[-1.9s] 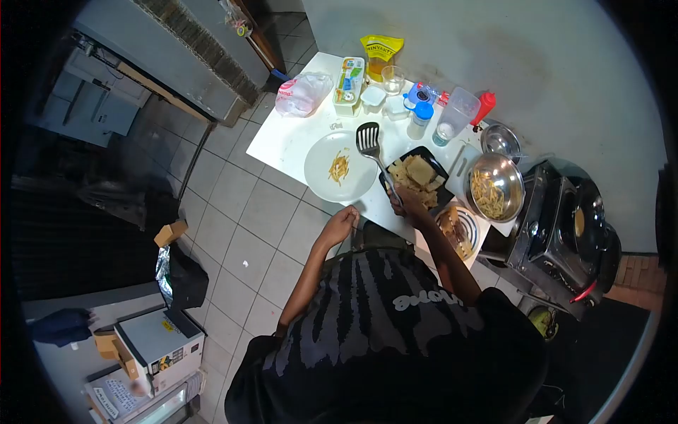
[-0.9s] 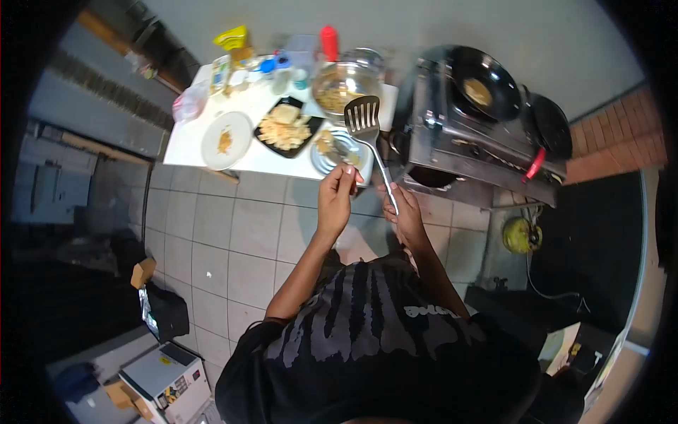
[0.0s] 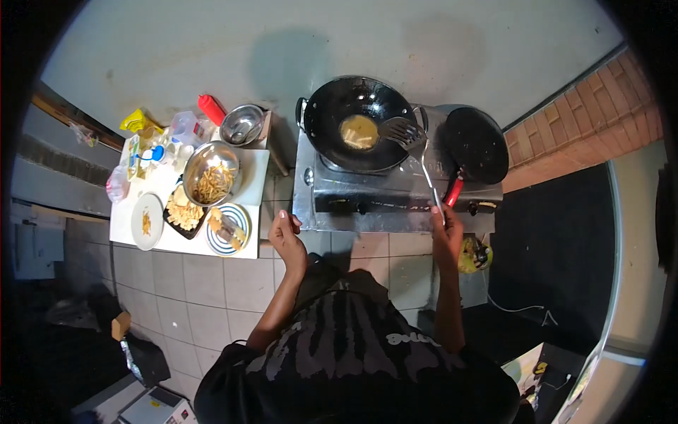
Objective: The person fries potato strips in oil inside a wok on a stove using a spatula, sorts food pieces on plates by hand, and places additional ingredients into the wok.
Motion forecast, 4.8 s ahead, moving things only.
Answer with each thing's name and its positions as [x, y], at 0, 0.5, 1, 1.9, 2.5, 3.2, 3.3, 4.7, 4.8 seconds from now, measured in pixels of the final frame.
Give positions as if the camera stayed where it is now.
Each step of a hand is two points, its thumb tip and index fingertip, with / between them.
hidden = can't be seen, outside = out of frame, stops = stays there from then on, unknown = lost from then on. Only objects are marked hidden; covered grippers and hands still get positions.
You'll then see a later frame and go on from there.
slotted metal spatula: [420, 157] [406, 123] [395, 93] [379, 95] [397, 92] [366, 102] [355, 105] [411, 95] [401, 93]
left hand: [281, 208]/[297, 224] [297, 187]/[315, 202] [304, 213]/[323, 218] [311, 213]/[323, 213] [321, 220]/[321, 225] [286, 243]/[290, 242] [288, 254]/[291, 252] [301, 183]/[285, 175] [300, 185]/[281, 180]
right hand: [433, 205]/[427, 204] [438, 144]/[438, 140] [420, 95]/[420, 88] [408, 96]/[407, 89] [423, 104]/[423, 97] [386, 112]/[391, 104] [376, 120]/[381, 112] [443, 113]/[446, 111] [435, 106]/[440, 102]

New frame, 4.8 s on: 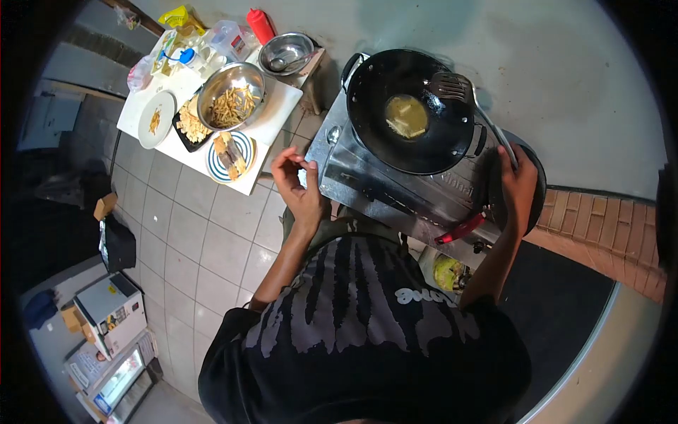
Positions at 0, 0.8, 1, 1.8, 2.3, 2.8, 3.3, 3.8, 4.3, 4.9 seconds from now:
slotted metal spatula: [474, 106] [432, 100] [439, 84] [432, 102] [425, 101] [425, 96] [448, 134] [454, 157] [461, 103] [447, 91]
left hand: [313, 158]/[293, 145] [285, 175]/[274, 171] [289, 203]/[292, 207] [475, 391]/outside [429, 401]/[442, 381] [200, 381]/[215, 360] [227, 179]/[227, 193] [267, 186]/[278, 166] [342, 204]/[351, 185] [364, 206]/[370, 189]
right hand: [503, 144]/[508, 140] [467, 108]/[468, 99] [470, 106]/[473, 98] [466, 119]/[467, 112] [458, 118]/[461, 111] [454, 117]/[463, 113] [452, 175]/[467, 166] [459, 201]/[471, 195] [481, 137]/[488, 129] [470, 114]/[474, 102]

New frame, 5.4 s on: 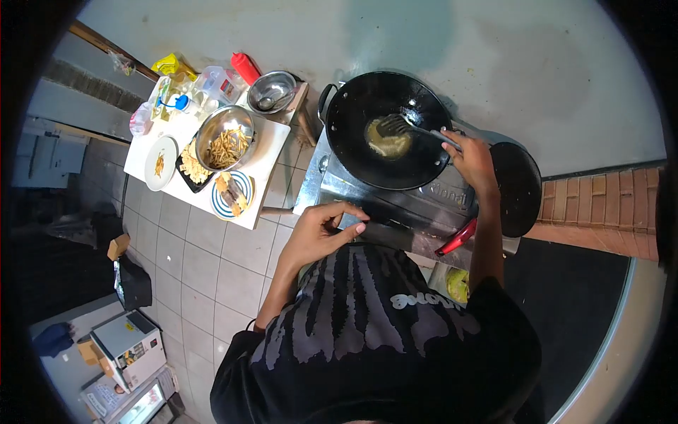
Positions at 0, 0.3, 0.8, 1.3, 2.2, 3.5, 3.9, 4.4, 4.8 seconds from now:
slotted metal spatula: [415, 129] [418, 136] [424, 126] [400, 122] [413, 133] [413, 123] [410, 128] stops
left hand: [360, 227]/[361, 217] [362, 243]/[346, 239] [357, 249]/[333, 239] [357, 244]/[330, 238] [365, 235]/[335, 231] [342, 234]/[316, 235] [339, 237]/[314, 236] [336, 239]/[316, 235] [332, 247]/[316, 241]

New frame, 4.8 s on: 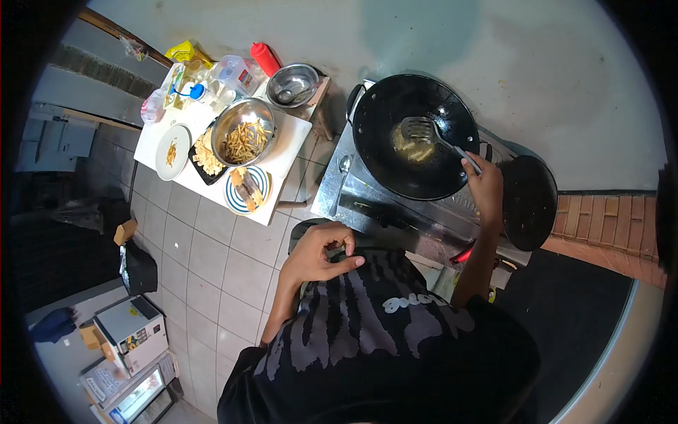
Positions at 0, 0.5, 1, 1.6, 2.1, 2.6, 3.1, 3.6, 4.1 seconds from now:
slotted metal spatula: [440, 140] [429, 150] [425, 157] [447, 157] [428, 120] [426, 144] [471, 119] [449, 135] [437, 151]
small batch of potato strips: [413, 146] [404, 148] [395, 144] [394, 143] [394, 143] [391, 142] [405, 139] [405, 139] [413, 152]
left hand: [358, 259]/[342, 252] [322, 254]/[308, 244] [266, 235]/[256, 224] [243, 240]/[238, 228] [241, 235]/[235, 224] [264, 228]/[259, 216] [317, 224]/[310, 212] [341, 214]/[310, 201] [287, 143]/[292, 161]
right hand: [464, 157]/[468, 152] [455, 166]/[459, 164] [442, 188]/[452, 182] [456, 184]/[468, 182] [446, 144]/[455, 132] [451, 168]/[456, 155] [495, 150]/[504, 143] [469, 152]/[475, 149] [468, 176]/[470, 165]

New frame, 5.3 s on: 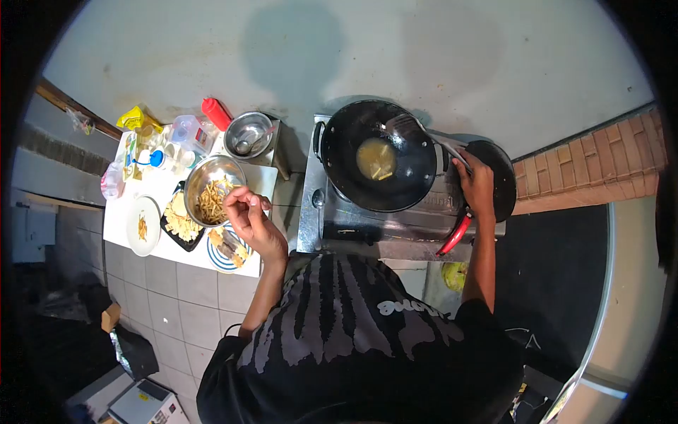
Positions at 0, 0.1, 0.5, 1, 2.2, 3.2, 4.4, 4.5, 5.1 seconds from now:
slotted metal spatula: [428, 136] [425, 131] [419, 146] [419, 145] [381, 115] [375, 139] [396, 160] [392, 164] [382, 171]
small batch of potato strips: [377, 163] [377, 163] [377, 163] [377, 163] [377, 163] [379, 168] [365, 178] [359, 176] [351, 177]
left hand: [253, 195]/[242, 187] [243, 198]/[235, 192] [217, 216]/[214, 214] [208, 216]/[206, 213] [242, 218]/[240, 216] [285, 232]/[282, 232] [289, 243]/[284, 242] [289, 242]/[286, 241] [300, 230]/[295, 229]
right hand: [455, 158]/[459, 149] [455, 160]/[458, 150] [447, 177]/[452, 169] [445, 164]/[451, 159] [404, 91]/[402, 89] [404, 111]/[391, 107] [418, 136]/[418, 134] [420, 145]/[421, 143] [421, 165]/[419, 159]

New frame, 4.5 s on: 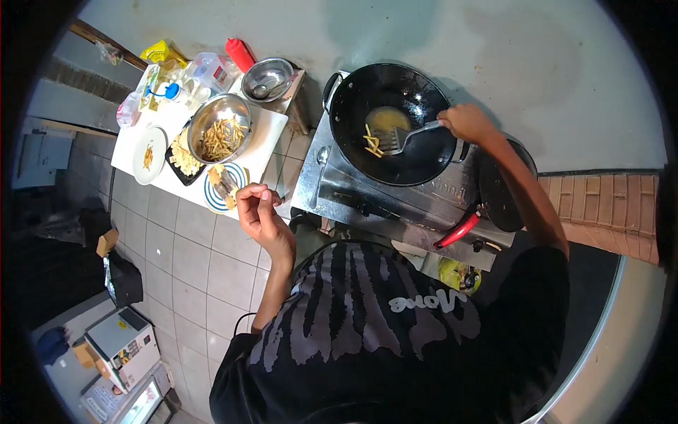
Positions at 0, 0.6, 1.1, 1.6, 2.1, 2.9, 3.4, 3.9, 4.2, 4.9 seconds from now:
slotted metal spatula: [407, 136] [393, 140] [395, 147] [394, 152] [395, 152] [395, 152] [390, 154] [389, 155] [390, 154] [398, 145]
small batch of potato strips: [373, 142] [363, 140] [366, 142] [366, 145] [366, 146] [365, 147] [360, 148] [359, 148] [360, 146] [366, 136]
left hand: [264, 188]/[261, 187] [277, 177]/[273, 175] [281, 172]/[277, 171] [284, 170]/[279, 167] [284, 172]/[279, 168] [284, 176]/[278, 174] [278, 178]/[273, 175] [272, 179]/[268, 177] [273, 179]/[269, 178] [259, 201]/[256, 198]
right hand: [442, 123]/[443, 122] [438, 143]/[437, 137] [431, 165]/[435, 159] [429, 177]/[434, 168] [429, 178]/[433, 169] [433, 174]/[435, 166] [433, 170]/[434, 163] [434, 169]/[434, 163] [435, 168]/[435, 164] [443, 156]/[446, 151]

